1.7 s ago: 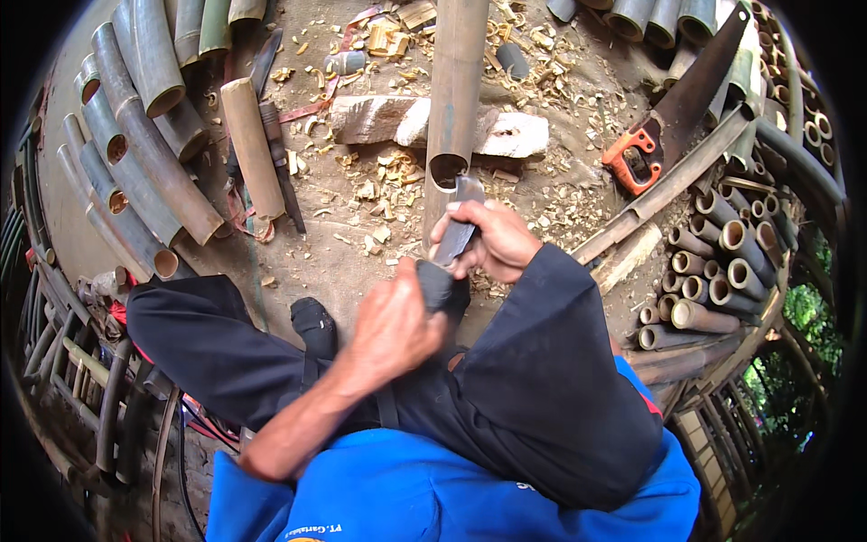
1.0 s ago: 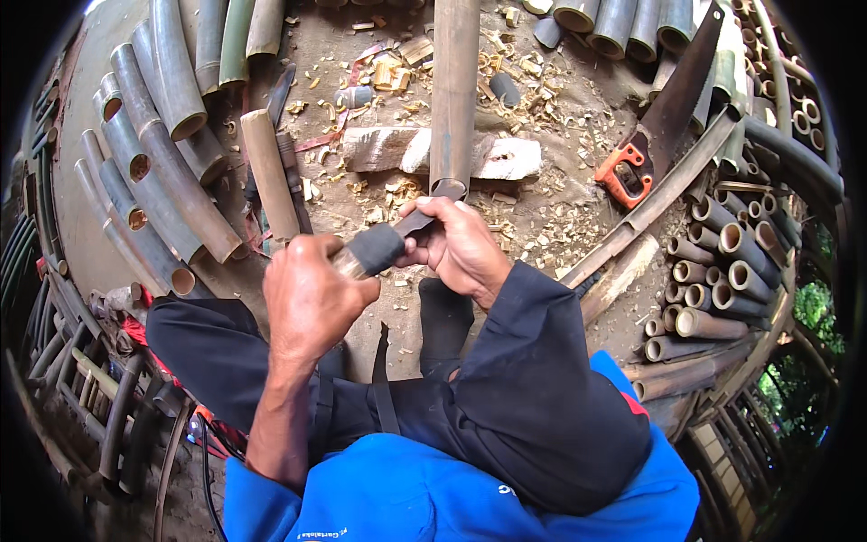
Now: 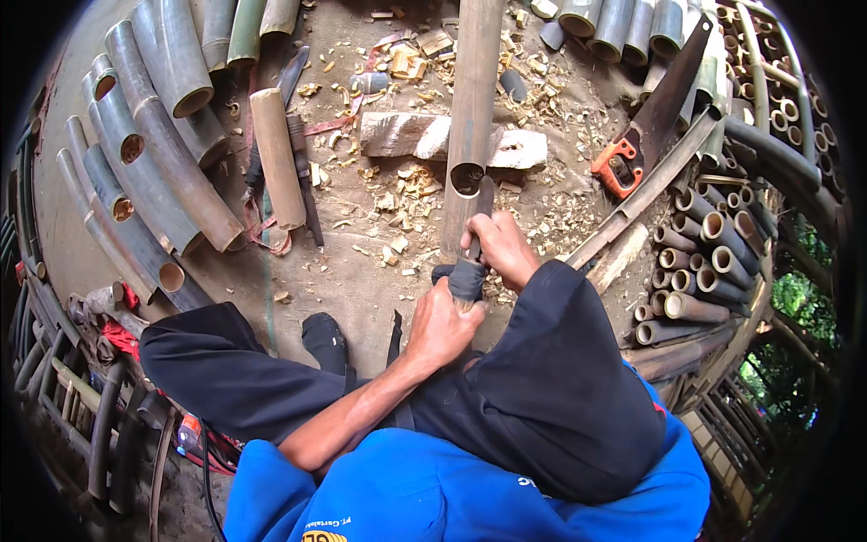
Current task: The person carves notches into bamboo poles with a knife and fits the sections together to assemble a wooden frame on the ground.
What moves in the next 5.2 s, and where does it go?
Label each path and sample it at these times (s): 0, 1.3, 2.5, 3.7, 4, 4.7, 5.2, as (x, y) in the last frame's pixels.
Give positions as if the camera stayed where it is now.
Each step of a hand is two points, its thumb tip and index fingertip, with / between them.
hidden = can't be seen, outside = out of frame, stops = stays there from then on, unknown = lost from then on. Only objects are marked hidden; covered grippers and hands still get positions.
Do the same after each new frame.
curved knife with wrapped handle: (470, 264) (498, 182) (459, 199) (532, 249) (527, 254) stops
short tan bamboo tube: (278, 159) (278, 159) (278, 159) (275, 145) (295, 154) (500, 187) (507, 180)
frayed wooden log mallet: (616, 256) (616, 256) (616, 256) (616, 256) (618, 262) (651, 276) (608, 286)
left hand: (473, 308)/(454, 294) (543, 219)/(592, 180) (527, 268)/(567, 204) (293, 149)/(251, 139) (301, 154)/(290, 130) (501, 202)/(508, 144) (495, 199)/(510, 147)
right hand: (470, 222)/(465, 245) (534, 205)/(537, 183) (508, 263)/(501, 223) (527, 227)/(542, 226) (578, 246)/(612, 243) (601, 292)/(629, 278) (549, 335)/(636, 299)

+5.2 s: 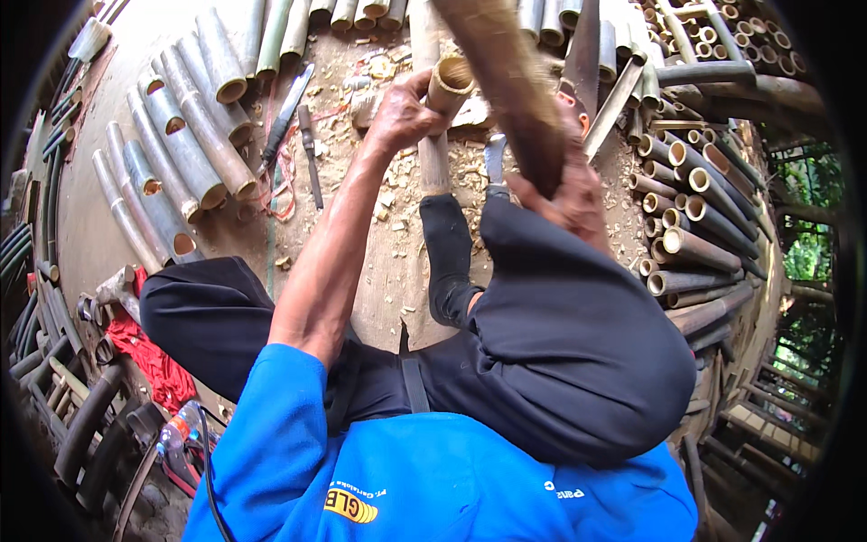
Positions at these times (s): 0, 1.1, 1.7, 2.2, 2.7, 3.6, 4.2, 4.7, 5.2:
curved knife with wrapped handle: (496, 171) (496, 171) (496, 171) (496, 171) (504, 182) (390, 120) (408, 102) (431, 152) (385, 147)
short tan bamboo tube: (446, 92) (422, 95) (424, 89) (411, 119) (388, 93) (334, 121) stops
frayed wooden log mallet: (508, 75) outside (526, 49) (515, 96) (532, 110) stops
left hand: (444, 116)/(447, 82) (448, 112)/(442, 77) (457, 103)/(436, 71) (435, 114)/(427, 84) (351, 53)/(339, 51) (357, 167)/(355, 154) (363, 146)/(364, 134) (436, 224)/(411, 211) (381, 212)/(364, 206)
right hand: (509, 177)/(555, 102) (506, 113)/(600, 24) (518, 124)/(570, 73) (512, 130)/(525, 110) (481, 182)/(491, 177) (418, 154)/(400, 162) (418, 147)/(399, 153) (435, 151)/(431, 170) (393, 152)/(394, 170)

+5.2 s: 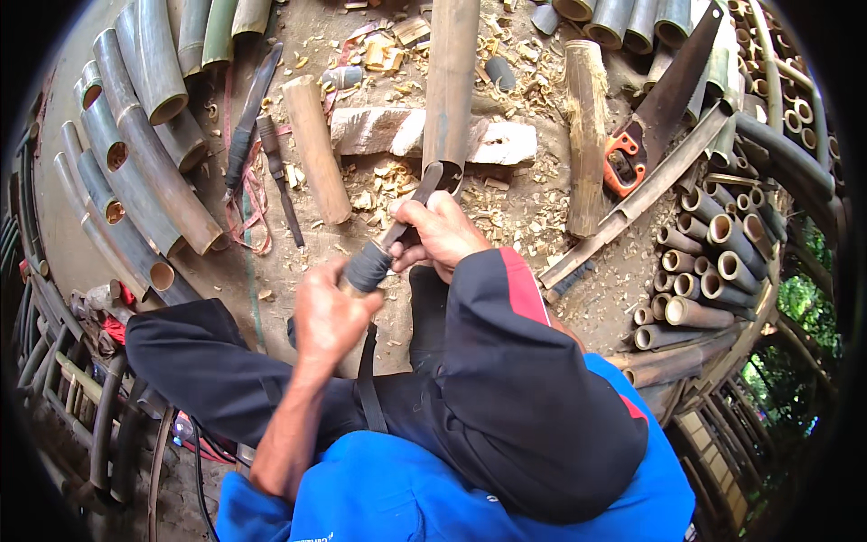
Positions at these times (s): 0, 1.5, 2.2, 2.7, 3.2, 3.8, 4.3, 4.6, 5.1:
curved knife with wrapped handle: (381, 252) (394, 253) (376, 223) (482, 244) (512, 142) (446, 197) (530, 276) (503, 284) (503, 284)
frayed wooden log mallet: (585, 138) (585, 138) (585, 138) (585, 138) (585, 138) (585, 138) (585, 138) (585, 138) (610, 157)
dark metal chisel: (279, 179) (279, 179) (279, 179) (279, 179) (279, 179) (279, 179) (279, 179) (251, 168) (336, 201)
left hand: (374, 297)/(356, 276) (366, 289)/(352, 271) (338, 248)/(332, 231) (471, 329)/(484, 293) (505, 161)/(516, 88) (501, 258)/(553, 203) (290, 117)/(272, 114) (264, 132)/(240, 129) (318, 126)/(330, 110)
right hand: (395, 208)/(394, 226) (433, 215)/(409, 237) (419, 184)/(392, 196) (465, 249)/(461, 243) (488, 138)/(484, 120) (492, 261)/(477, 225) (520, 259)/(538, 246) (546, 204)/(587, 183) (616, 191)/(604, 160)

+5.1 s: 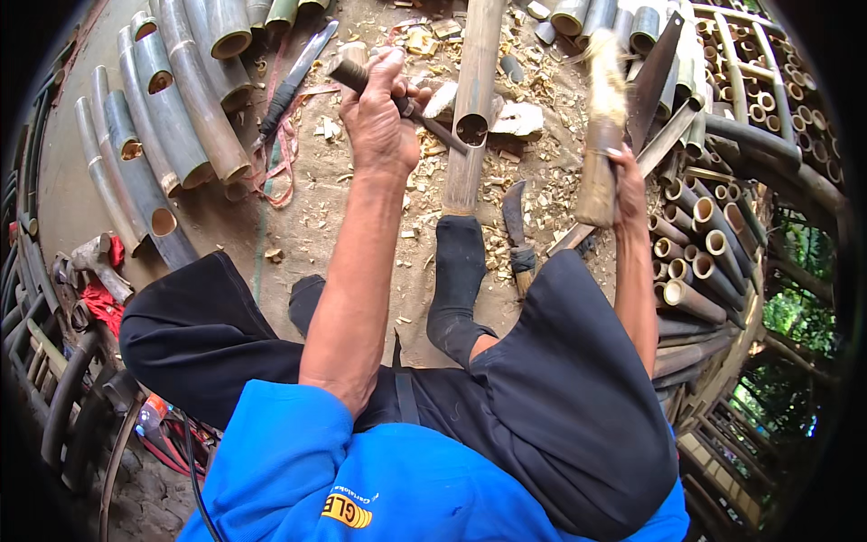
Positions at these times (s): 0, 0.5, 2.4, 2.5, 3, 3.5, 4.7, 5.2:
frayed wooden log mallet: (603, 129) (554, 67) (419, 66) (416, 38) (653, 215) (635, 188) (623, 210) (699, 175)
dark metal chisel: (400, 104) (422, 98) (469, 126) (439, 102) (540, 165) (541, 158) (554, 68) (554, 104)
left hand: (390, 54)/(396, 51) (414, 51)/(415, 64) (456, 112)/(461, 80) (475, 118)/(477, 94) (570, 188)/(555, 169) (548, 170)/(545, 155) (583, 68)/(565, 76) (581, 133)/(555, 125)
right hand: (612, 150)/(598, 135) (527, 120)/outside (528, 154)/(488, 22) (521, 166)/outside (639, 240)/(671, 186) (608, 255)/(656, 199) (603, 244)/(628, 211) (646, 205)/(689, 173)

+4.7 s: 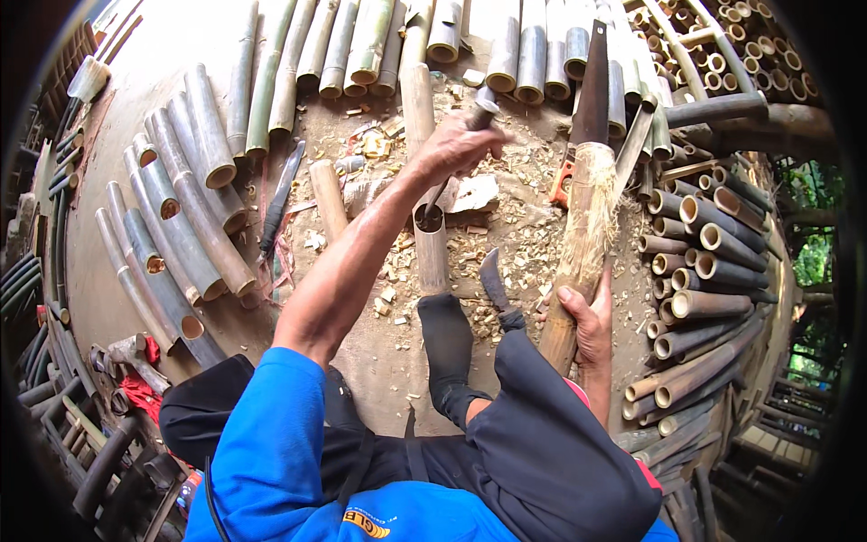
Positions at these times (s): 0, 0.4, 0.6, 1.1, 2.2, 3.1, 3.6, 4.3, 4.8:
short tan bamboo tube: (329, 201) (329, 201) (329, 201) (329, 201) (329, 201) (349, 203) (441, 184) (441, 188) (420, 198)
frayed wooden log mallet: (583, 251) (636, 189) (531, 180) (456, 158) (480, 206) (502, 253) (496, 281) (506, 182) (457, 141)
dark metal chisel: (458, 152) (474, 181) (455, 189) (438, 210) (272, 224) (303, 302) stops
left hand: (507, 129)/(494, 144) (522, 192)/(499, 192) (502, 191)/(508, 181) (463, 219)/(464, 205) (301, 191)/(303, 202) (344, 209)/(344, 182) (451, 210)/(446, 162) (448, 217)/(442, 175) (438, 217)/(432, 171)
right hand: (564, 290)/(592, 248) (585, 243)/(627, 191) (534, 249)/(568, 148) (503, 276)/(529, 149) (489, 286)/(520, 213) (496, 315)/(529, 256) (498, 331)/(547, 245) (490, 306)/(555, 228) (469, 281)/(545, 171)

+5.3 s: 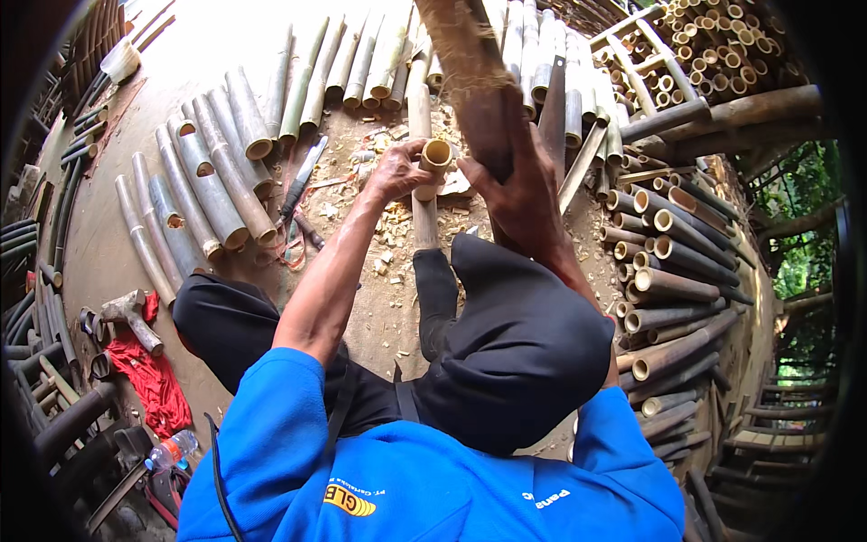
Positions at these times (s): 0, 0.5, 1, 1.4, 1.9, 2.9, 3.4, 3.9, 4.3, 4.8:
short tan bamboo tube: (433, 164) (435, 170) (393, 176) (384, 179) (391, 180) stops
frayed wooden log mallet: (474, 79) (462, 117) (460, 157) (508, 185) stops
left hand: (442, 177)/(442, 152) (439, 182)/(441, 157) (396, 188)/(388, 160) (378, 197)/(377, 168) (383, 195)/(382, 169) unknown
right hand: (469, 163)/(512, 85) (457, 187)/(479, 123) (450, 181)/(472, 126) (462, 204)/(464, 202) (443, 165)/(441, 168) (513, 345)/(513, 341) (477, 363)/(476, 362) (468, 370)/(467, 368) (478, 436)/(477, 440) (519, 443)/(520, 447)

